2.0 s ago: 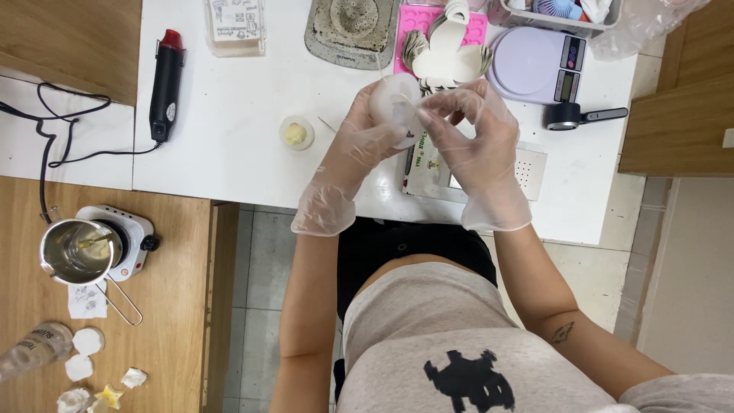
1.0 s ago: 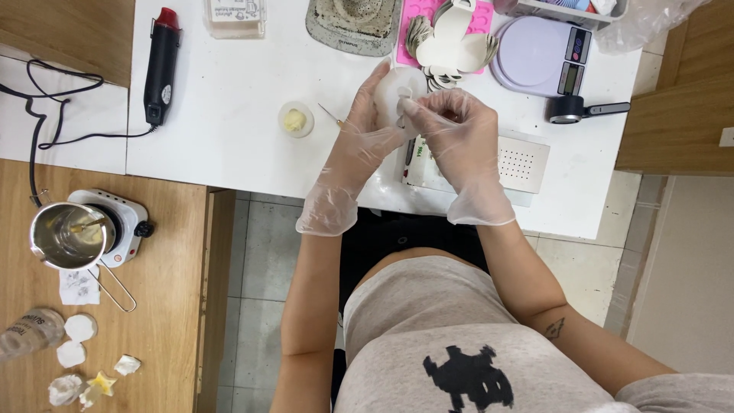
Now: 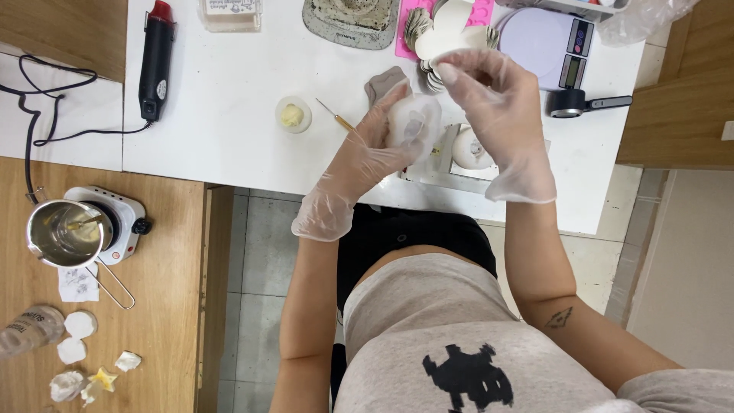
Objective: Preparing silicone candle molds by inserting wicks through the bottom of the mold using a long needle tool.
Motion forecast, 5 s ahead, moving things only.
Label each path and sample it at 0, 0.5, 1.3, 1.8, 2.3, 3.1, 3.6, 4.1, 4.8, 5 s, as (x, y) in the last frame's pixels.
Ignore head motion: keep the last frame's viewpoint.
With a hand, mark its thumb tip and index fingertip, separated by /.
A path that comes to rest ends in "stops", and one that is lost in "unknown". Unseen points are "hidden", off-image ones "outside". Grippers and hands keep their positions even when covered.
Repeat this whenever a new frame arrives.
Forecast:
translucent paw-shaped silicone mold: (415, 126) (420, 138) (415, 140) (384, 114) (356, 140) (311, 157) (320, 157) stops
thin white candle wick: (415, 94) (419, 104) (413, 102) (357, 71) (340, 115) (324, 159) hidden hidden (302, 145) (298, 145)
left hand: (423, 138)/(406, 86) (420, 158)/(418, 108) (412, 157)/(413, 108) (372, 95)/(371, 93) (338, 124)/(342, 116) (289, 145)/(290, 142) (298, 146)/(301, 147) (302, 142)/(301, 147) (301, 147)/(298, 141) (292, 155)/(288, 143)
right hand: (434, 84)/(442, 72) (420, 91)/(421, 92) (419, 76)/(419, 82) (399, 137)/(405, 127) (360, 153)/(362, 144) (324, 163)/(330, 160) (322, 168)/(332, 167) (324, 168)/(334, 166) (330, 174)/(334, 171) (335, 171)/(338, 167)

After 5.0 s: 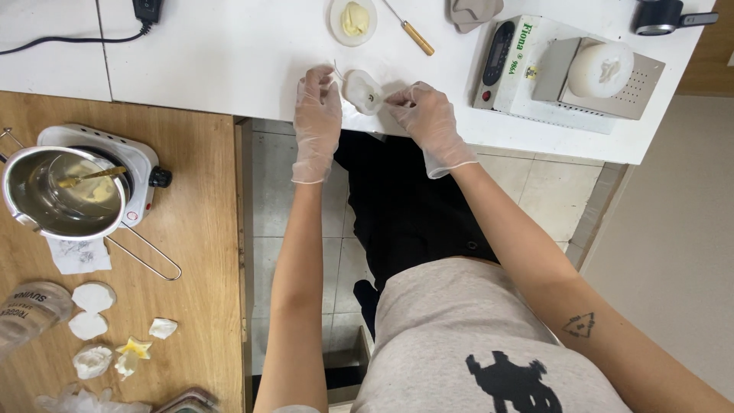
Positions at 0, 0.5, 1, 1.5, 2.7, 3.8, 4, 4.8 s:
translucent paw-shaped silicone mold: (362, 92) (350, 78) (357, 72) (342, 73) stops
thin white candle wick: (338, 71) (324, 58) (330, 48) (315, 47) stops
small metal wick tab: hidden hidden hidden hidden hidden (527, 106) (465, 137) (371, 110)
left hand: (334, 86)/(329, 68) (338, 99)/(330, 83) (339, 101)/(330, 88) (349, 125)/(334, 114) (428, 179)/(407, 172) (538, 130)/(531, 110) (464, 151)/(458, 139) (377, 111)/(373, 107)
right hand: (391, 108)/(391, 102) (363, 90)/(378, 87) (382, 89)/(390, 87) outside outside (529, 110)/(527, 107) (481, 136)/(467, 133) (343, 75)/(349, 66)

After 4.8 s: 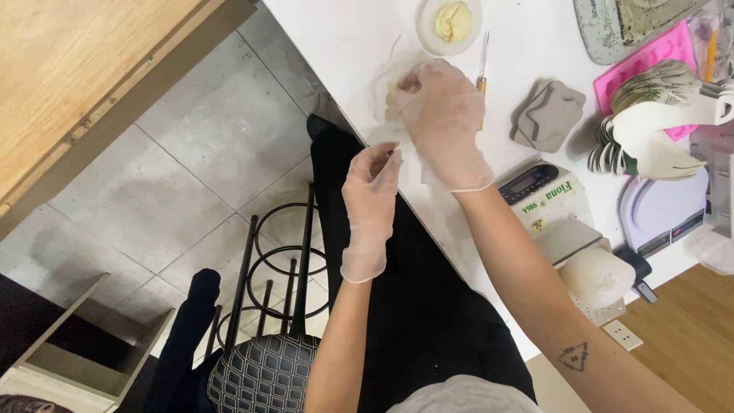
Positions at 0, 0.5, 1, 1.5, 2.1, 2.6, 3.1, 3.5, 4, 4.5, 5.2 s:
thin white candle wick: (395, 48) (400, 55) (396, 51) (399, 51) (402, 53) (414, 52) (407, 48) (404, 47) stops
small metal wick tab: (391, 150) (383, 125) (395, 117) hidden hidden (388, 105) (390, 95) hidden hidden hidden (380, 96)
left hand: (397, 157)/(395, 148) (398, 135)/(386, 115) (409, 121)/(400, 105) (403, 113)/(401, 110) (396, 118)/(392, 115) (390, 114)/(390, 94) (387, 103)/(388, 91) (382, 99)/(384, 93) (370, 93)/(372, 86) (373, 95)/(381, 80) (374, 94)/(387, 88)
right hand: (396, 93)/(409, 90) (410, 91)/(415, 95) (406, 88)/(412, 99) (409, 96)/(412, 104) (404, 115)/(398, 97) (412, 108)/(416, 96) (403, 106)/(405, 94) (400, 104)/(405, 94) (400, 104)/(405, 94) (400, 102)/(404, 92) (396, 104)/(392, 91)

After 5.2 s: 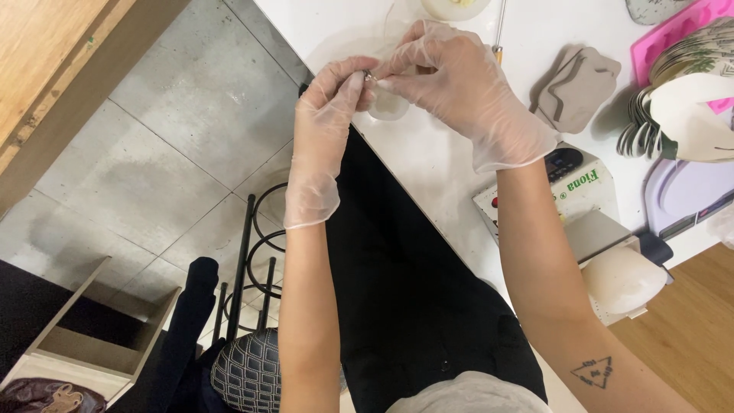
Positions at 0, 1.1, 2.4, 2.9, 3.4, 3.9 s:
small metal wick tab: (368, 77) hidden (387, 63) (388, 65) (395, 69) (393, 70)
left hand: (360, 75)/(376, 67) (358, 70)/(365, 61) (381, 79)/(385, 59) (379, 84)/(382, 62) (385, 88)/(389, 65) (380, 94)/(387, 66)
right hand: (388, 84)/(382, 69) (392, 84)/(390, 70) (394, 77)/(402, 69) (397, 80)/(408, 73) (400, 81)/(409, 75) (400, 92)/(409, 79)

